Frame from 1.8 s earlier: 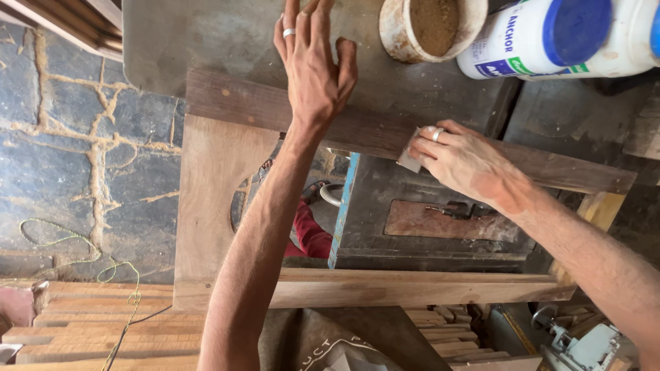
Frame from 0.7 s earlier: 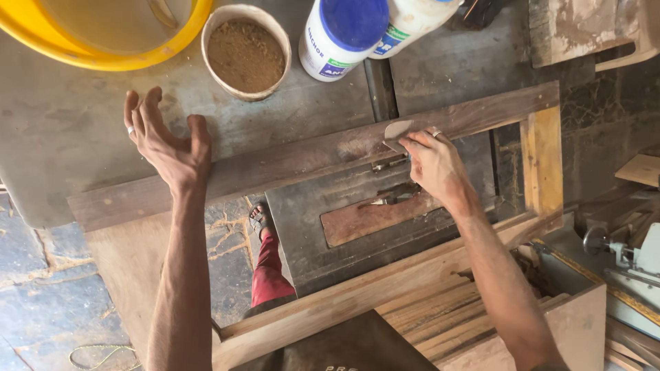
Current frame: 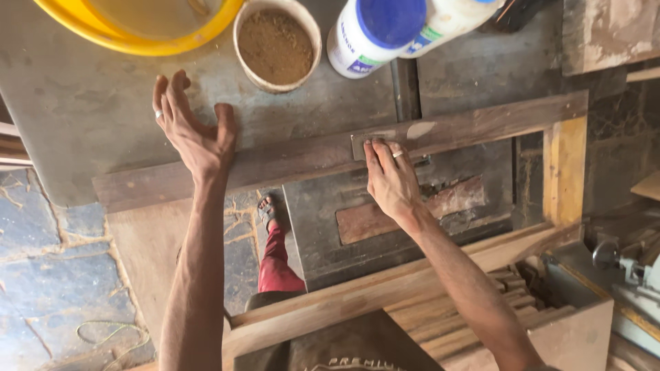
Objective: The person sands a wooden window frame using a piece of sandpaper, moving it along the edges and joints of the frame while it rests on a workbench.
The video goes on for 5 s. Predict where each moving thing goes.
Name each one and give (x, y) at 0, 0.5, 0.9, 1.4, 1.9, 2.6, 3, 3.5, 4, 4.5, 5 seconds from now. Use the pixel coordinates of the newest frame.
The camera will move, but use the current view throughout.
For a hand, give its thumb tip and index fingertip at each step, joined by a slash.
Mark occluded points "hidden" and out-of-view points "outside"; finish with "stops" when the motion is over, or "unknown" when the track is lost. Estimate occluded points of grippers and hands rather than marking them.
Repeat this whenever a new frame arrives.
small metal putty scraper: (365, 146) (447, 125) (376, 141) (371, 143) (443, 157) (544, 164) (531, 133) (517, 129) (537, 125) (468, 125) (481, 123)
left hand: (220, 106)/(180, 72) (218, 107)/(180, 69) (223, 109)/(182, 71) (222, 113)/(189, 79) (214, 110)/(185, 77) (195, 120)/(188, 105) (190, 116)/(166, 90) (189, 117)/(162, 92) (189, 103)/(160, 79) (186, 104)/(155, 77) (183, 101)/(155, 73)
right hand: (375, 165)/(369, 144) (447, 130)/(447, 130) (386, 152)/(383, 150) (378, 162)/(378, 156) (449, 164)/(446, 150) (549, 174)/(547, 165) (521, 144)/(536, 130) (518, 145)/(527, 123) (534, 137)/(532, 134) (479, 138)/(475, 137) (499, 135)/(495, 126)

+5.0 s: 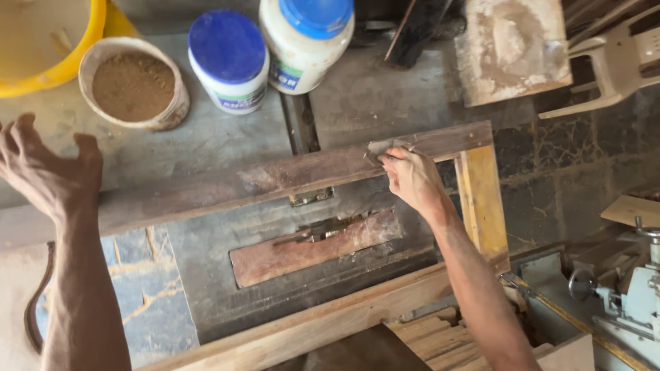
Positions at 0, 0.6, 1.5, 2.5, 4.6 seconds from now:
small metal putty scraper: (375, 158) (381, 152) (354, 173) (354, 155) (445, 216)
left hand: (73, 160)/(42, 137) (84, 156)/(56, 135) (73, 154)/(46, 132) (81, 154)/(26, 127) unknown
right hand: (394, 167)/(388, 159) (384, 160)/(384, 163) (352, 192)/(354, 178) (354, 167)/(349, 157) (457, 219)/(444, 211)

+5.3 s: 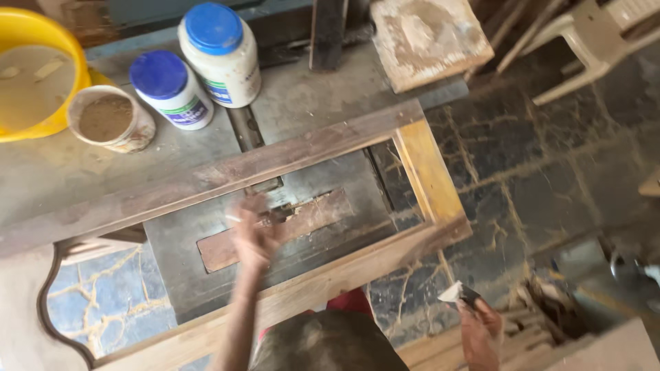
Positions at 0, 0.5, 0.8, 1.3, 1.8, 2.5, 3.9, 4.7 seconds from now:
small metal putty scraper: (459, 296) (349, 166) (329, 177) (456, 113) (498, 143) (459, 111) (453, 280) (363, 279)
left hand: (265, 204)/(260, 193) (296, 326)/(280, 325) outside outside (438, 306)/(423, 311) (474, 293)/(463, 300) outside/(412, 369) (347, 342)/(354, 344)
right hand: (459, 298)/(459, 288) (357, 158)/(347, 168) (329, 163)/(328, 173) (463, 115)/(458, 119) (498, 133)/(485, 137) (460, 94)/(451, 99) (468, 276)/(460, 277) (372, 271)/(372, 275)

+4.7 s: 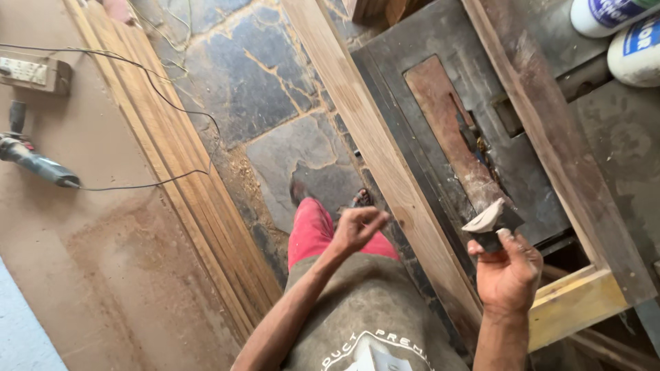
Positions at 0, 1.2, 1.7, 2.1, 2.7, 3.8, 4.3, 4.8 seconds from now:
small metal putty scraper: (492, 224) (471, 153) (492, 154) (405, 130) (351, 163) (333, 178) (348, 167) (390, 101)
left hand: (381, 212)/(376, 221) (379, 179)/(408, 162) (356, 137)/(381, 107) (270, 175)/(263, 161) (278, 277)/(280, 278) (248, 211)/(250, 211) (271, 224)/(274, 227) (251, 70)/(239, 52)
right hand: (508, 234)/(501, 234) (486, 160)/(482, 148) (503, 158)/(499, 147) (411, 141)/(413, 126) (375, 168)/(357, 164) (351, 184)/(335, 175) (347, 167)/(343, 160) (393, 108)/(391, 108)

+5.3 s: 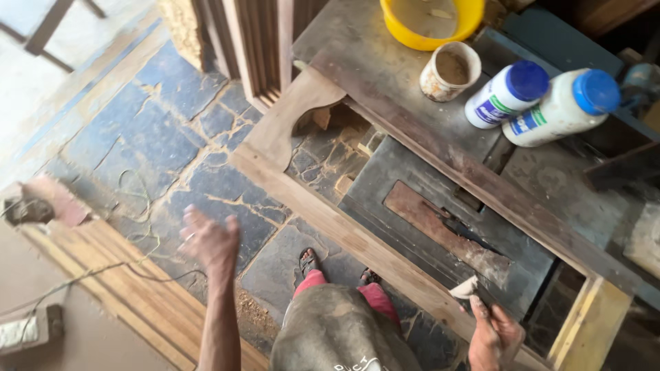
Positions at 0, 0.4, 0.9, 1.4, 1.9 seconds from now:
small metal putty scraper: (467, 292) (447, 289) (473, 337) outside outside
left hand: (237, 218)/(192, 208) (317, 245)/(303, 235) (331, 246)/(318, 226) (344, 263)/(331, 254) (271, 185)/(269, 179)
right hand: (475, 301)/(475, 292) (458, 298)/(459, 288) (482, 342)/(479, 329) outside outside

